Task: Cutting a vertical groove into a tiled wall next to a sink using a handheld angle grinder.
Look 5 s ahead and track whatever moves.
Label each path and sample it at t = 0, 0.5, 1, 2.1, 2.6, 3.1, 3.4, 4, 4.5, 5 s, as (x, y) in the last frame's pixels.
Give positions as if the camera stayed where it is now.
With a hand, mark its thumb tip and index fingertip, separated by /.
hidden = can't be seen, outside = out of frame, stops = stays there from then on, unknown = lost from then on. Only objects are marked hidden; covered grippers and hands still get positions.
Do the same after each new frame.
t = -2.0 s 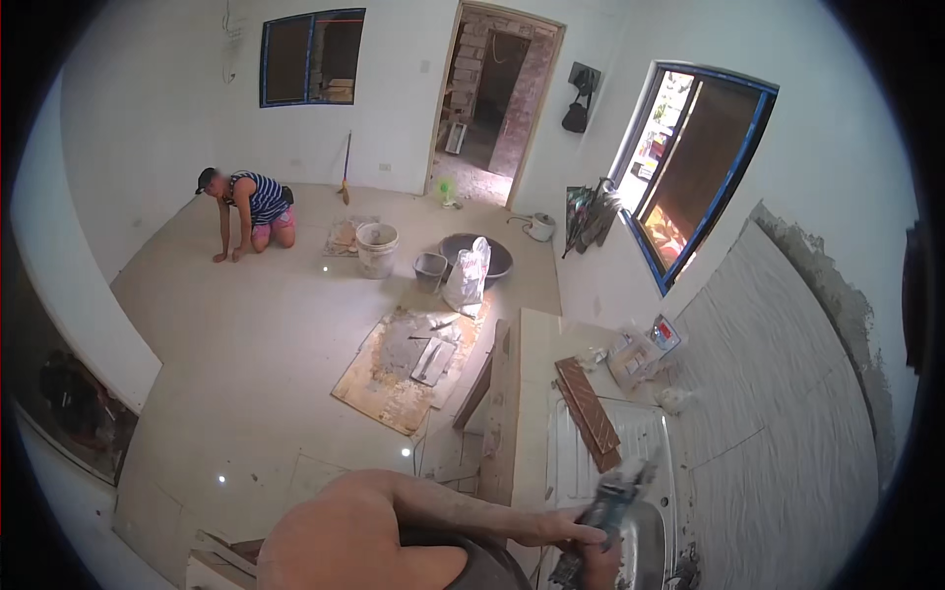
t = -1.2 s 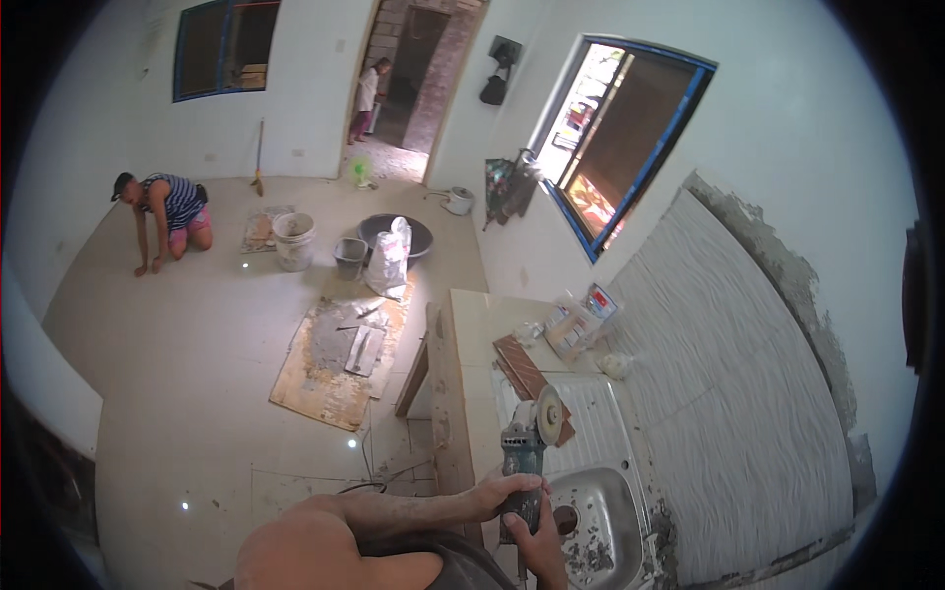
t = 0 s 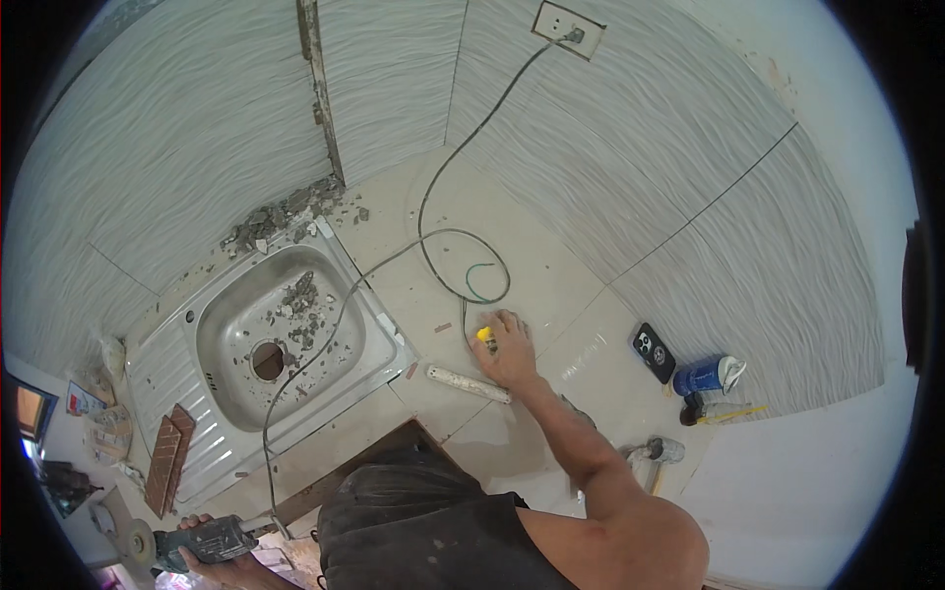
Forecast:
teal corded angle grinder: (192, 544) (193, 538) (209, 551) (223, 527) (227, 522) (247, 564) (248, 564) (244, 529) (190, 442) (212, 327)
yellow tape measure: (489, 338) (556, 337) stops
left hand: (183, 544)/(184, 522) (184, 540)/(186, 518) (212, 550)/(213, 527) (228, 520)/(219, 508) (238, 516)/(225, 499) (243, 554)/(238, 538) (246, 558)/(240, 543) (245, 529)/(241, 517) (213, 449)/(205, 432) (237, 337)/(231, 314)
right hand: (479, 339)/(492, 316) (564, 285)/(563, 272) (392, 347)/(401, 340) (281, 536)/(234, 508) (283, 535)/(236, 505) (246, 472)/(248, 470) (311, 447)/(303, 438) (275, 474)/(266, 462) (248, 478)/(210, 406) (244, 392)/(246, 314)

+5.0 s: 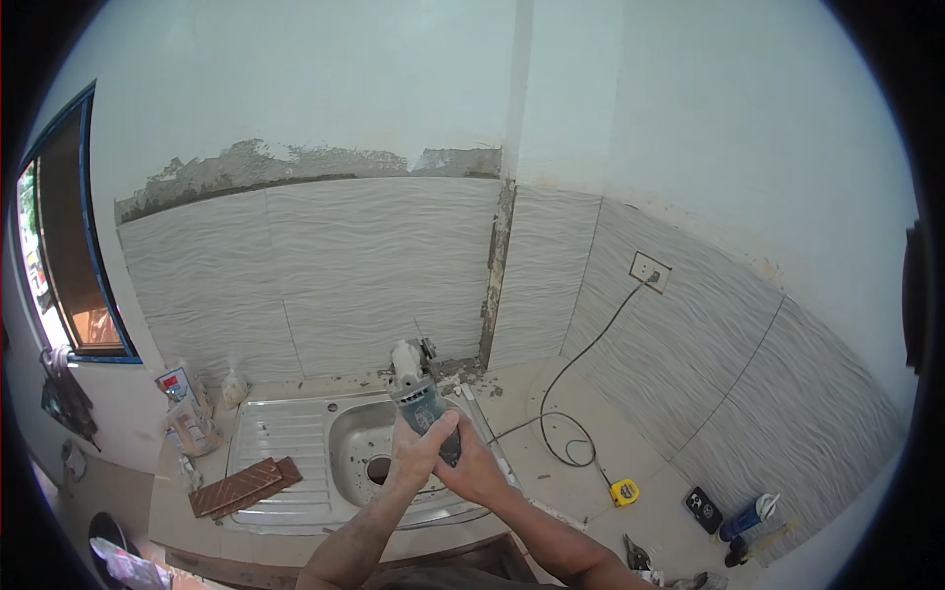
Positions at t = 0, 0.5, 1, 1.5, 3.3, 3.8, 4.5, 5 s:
teal corded angle grinder: (424, 406) (456, 389) (483, 335) (544, 306) (511, 300) (528, 353) (516, 347) (495, 354)
left hand: (450, 414)/(439, 404) (460, 406)/(456, 392) (500, 358)/(477, 350) (531, 342)/(523, 316) (478, 322)/(493, 323) (522, 426)/(490, 384) (503, 427)/(483, 381) (489, 426)/(482, 384)
right hand: (426, 453)/(447, 408) (457, 423)/(470, 394) (472, 365)/(496, 343) (542, 316)/(535, 310) (506, 311)/(504, 306) (518, 358)/(507, 364) (504, 350)/(499, 356) (495, 353)/(483, 370)

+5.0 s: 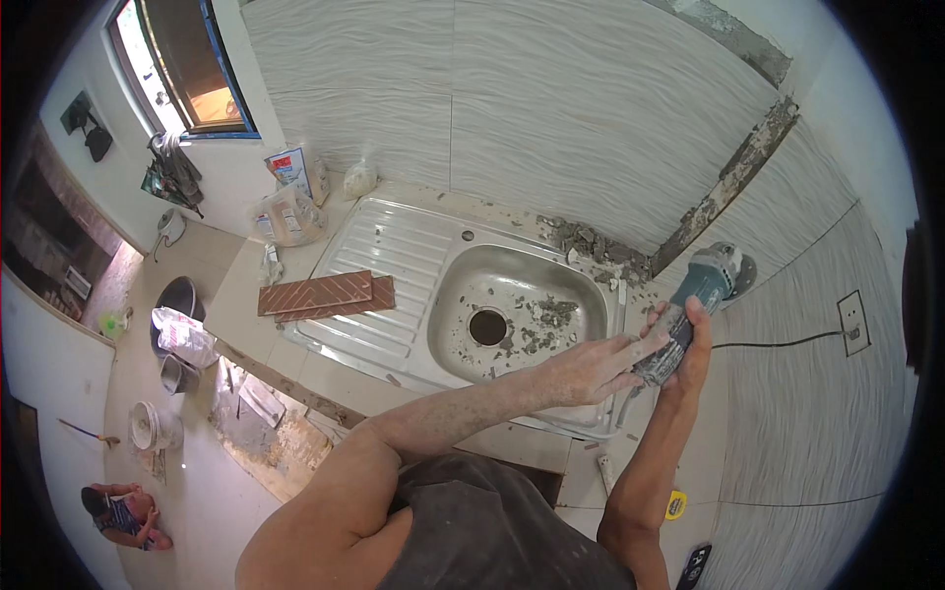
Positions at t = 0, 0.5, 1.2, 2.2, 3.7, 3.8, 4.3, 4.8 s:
teal corded angle grinder: (694, 302) (698, 287) (721, 230) (744, 131) stops
left hand: (635, 383)/(661, 330) (631, 364)/(659, 327) (658, 318)/(686, 281) (754, 158)/(745, 146) (769, 98)/(756, 105) stops
right hand: (694, 301)/(668, 307) (691, 285)/(675, 285) (717, 225)/(700, 229) (724, 147)/(744, 147) (728, 142)/(748, 141) stops

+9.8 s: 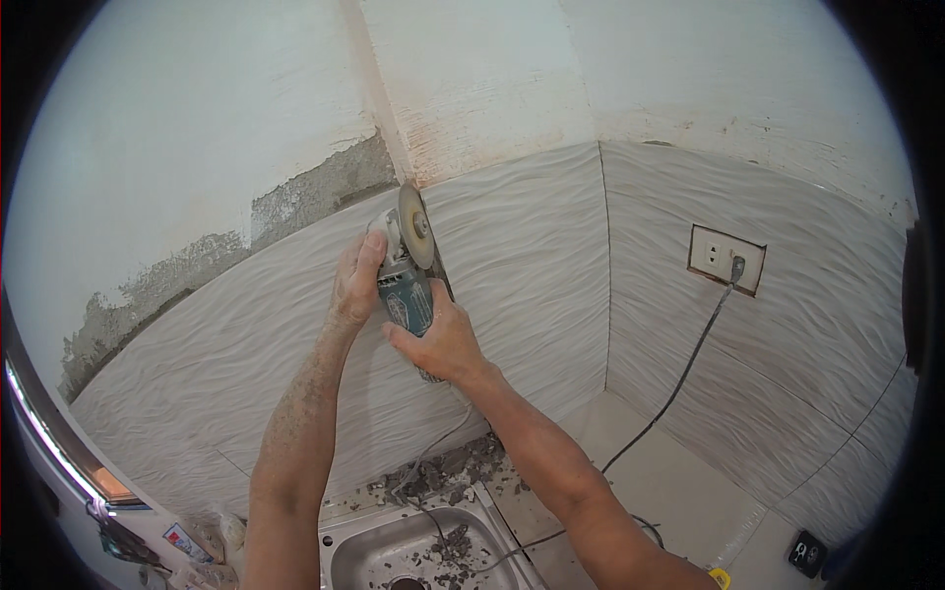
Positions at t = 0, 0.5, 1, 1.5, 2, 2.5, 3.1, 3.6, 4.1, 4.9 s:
teal corded angle grinder: (405, 288) (406, 291) (408, 291) (408, 293) (408, 298) (409, 298) (409, 301) stops
left hand: (375, 231)/(390, 243) (377, 235)/(391, 240) (377, 238)/(392, 239) (377, 238)/(392, 246) (380, 242)/(397, 251) (381, 244)/(396, 247) (384, 248)/(398, 249) stops

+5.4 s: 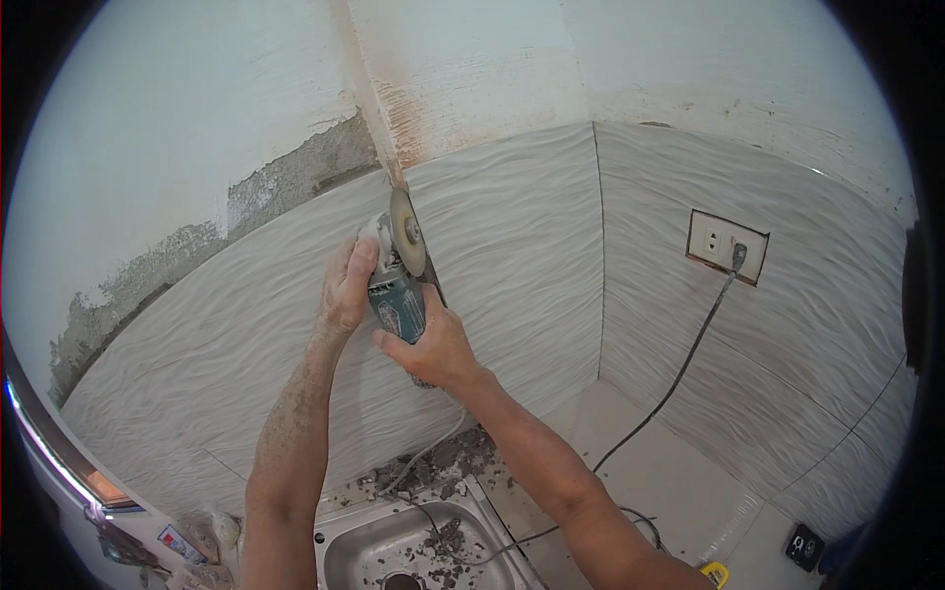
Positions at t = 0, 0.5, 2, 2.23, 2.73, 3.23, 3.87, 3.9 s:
teal corded angle grinder: (396, 296) (395, 296) (398, 301) (398, 302) (398, 302) (399, 301) (467, 406) (478, 413)

